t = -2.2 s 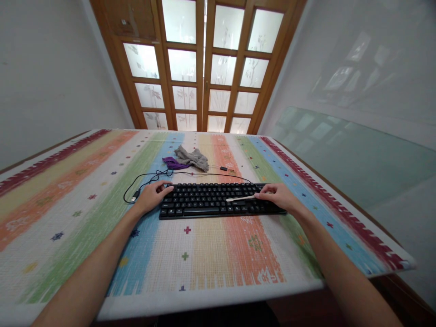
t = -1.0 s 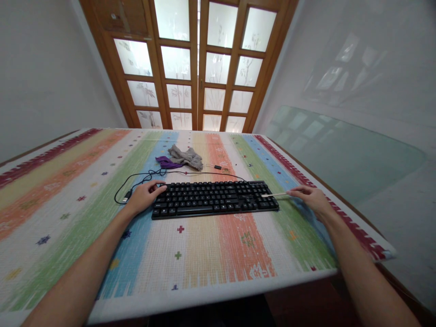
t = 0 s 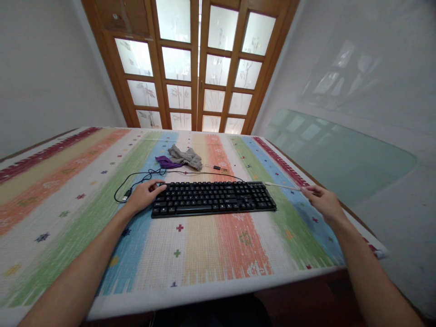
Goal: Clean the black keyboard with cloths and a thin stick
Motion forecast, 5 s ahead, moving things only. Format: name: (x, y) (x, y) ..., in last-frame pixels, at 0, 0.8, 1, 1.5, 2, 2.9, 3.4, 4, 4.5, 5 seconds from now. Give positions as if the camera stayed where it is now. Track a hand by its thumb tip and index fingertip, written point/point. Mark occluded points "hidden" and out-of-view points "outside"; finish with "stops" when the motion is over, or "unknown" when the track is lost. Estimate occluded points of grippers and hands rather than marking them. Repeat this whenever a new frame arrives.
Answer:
thin white stick brush: (284, 186) (198, 204) (186, 205) (168, 207) (186, 206) (219, 204) (236, 203) (255, 202) (268, 202) (282, 201)
right hand: (297, 187)/(301, 191) (215, 202)/(214, 207) (202, 203)/(202, 209) (184, 207)/(184, 215) (203, 205)/(208, 211) (232, 203)/(243, 204) (250, 201)/(263, 204) (268, 201)/(277, 208) (282, 200)/(287, 205) (296, 201)/(299, 204)

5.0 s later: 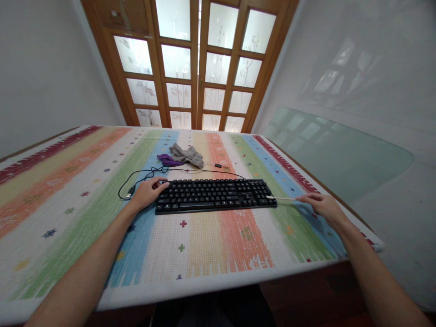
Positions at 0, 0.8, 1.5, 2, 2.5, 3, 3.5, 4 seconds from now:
thin white stick brush: (283, 198) (254, 197) (174, 213) (186, 209) (211, 207) (237, 205) (258, 204) (266, 202)
right hand: (297, 197)/(299, 200) (271, 202)/(274, 211) (190, 213)/(193, 216) (202, 205)/(208, 212) (227, 203)/(232, 211) (252, 202)/(257, 209) (274, 201)/(278, 208) (283, 202)/(285, 211)

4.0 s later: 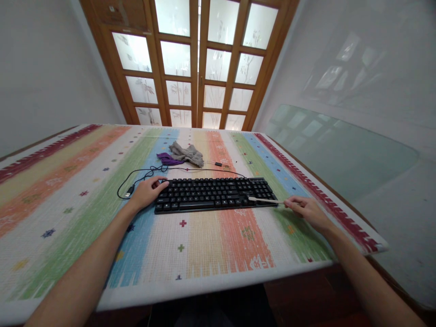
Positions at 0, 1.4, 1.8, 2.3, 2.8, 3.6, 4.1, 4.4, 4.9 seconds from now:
thin white stick brush: (266, 201) hidden (276, 192) (254, 177) (241, 162) (242, 167) stops

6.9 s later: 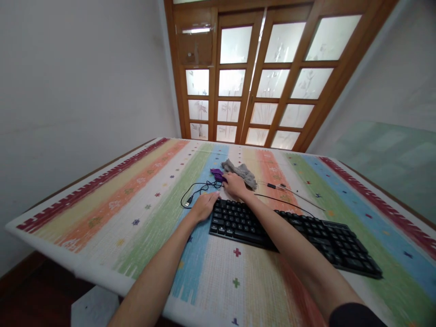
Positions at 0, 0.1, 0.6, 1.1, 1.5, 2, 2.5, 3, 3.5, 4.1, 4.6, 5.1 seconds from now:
purple cloth: (218, 174) (218, 175) (225, 177) (220, 191) (219, 193) (220, 193) (221, 193) (220, 194) (221, 195) (221, 195) (224, 198) (229, 186)
left hand: (217, 192)/(222, 203) (217, 192)/(222, 204) (212, 186)/(221, 202) (211, 186)/(213, 207) (212, 187)/(212, 206) (215, 188)/(212, 205) (215, 188)/(213, 205) (215, 188)/(213, 205) (216, 188)/(213, 205) (216, 189)/(213, 205) (215, 189)/(214, 206) (215, 190)/(218, 202)
right hand: (224, 182)/(221, 178) (224, 182)/(222, 180) (229, 170)/(226, 169) (219, 196)/(220, 197) (214, 199)/(216, 199) (213, 199)/(218, 201) (215, 199)/(218, 200) (216, 198)/(219, 199) (218, 198)/(221, 200) (219, 197)/(222, 198) (221, 195)/(224, 197) (228, 189)/(229, 190)

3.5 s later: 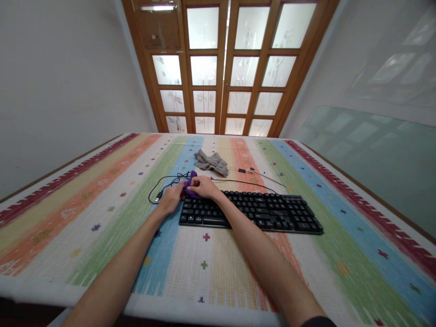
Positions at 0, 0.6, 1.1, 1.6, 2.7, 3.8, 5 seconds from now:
purple cloth: (191, 185) (191, 185) (194, 188) (197, 175) (195, 187) (202, 185) (208, 186)
right hand: (189, 189)/(192, 190) (191, 188)/(193, 188) (192, 186)/(195, 188) (197, 178)/(198, 180) (193, 188)/(197, 189) (204, 190)/(208, 191) (215, 190)/(216, 192)

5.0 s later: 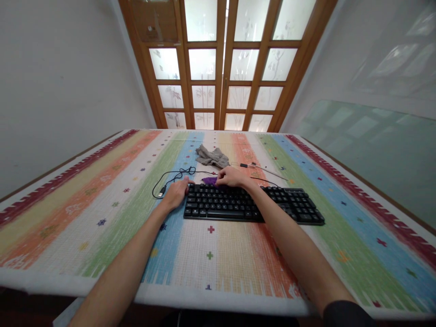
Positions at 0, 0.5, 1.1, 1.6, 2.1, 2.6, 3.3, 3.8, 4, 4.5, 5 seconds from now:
purple cloth: (211, 181) (213, 181) (216, 182) (216, 182) (217, 182) (217, 182) (217, 181) (218, 182) (220, 182) (224, 182) (229, 183)
right hand: (217, 185)/(218, 187) (222, 185)/(223, 186) (225, 184)/(226, 185) (225, 185)/(225, 185) (225, 188)/(225, 189) (225, 187)/(222, 186) (225, 186)/(224, 187) (227, 186)/(226, 187) (229, 186)/(225, 185) (233, 187)/(228, 187) (238, 187)/(235, 187)

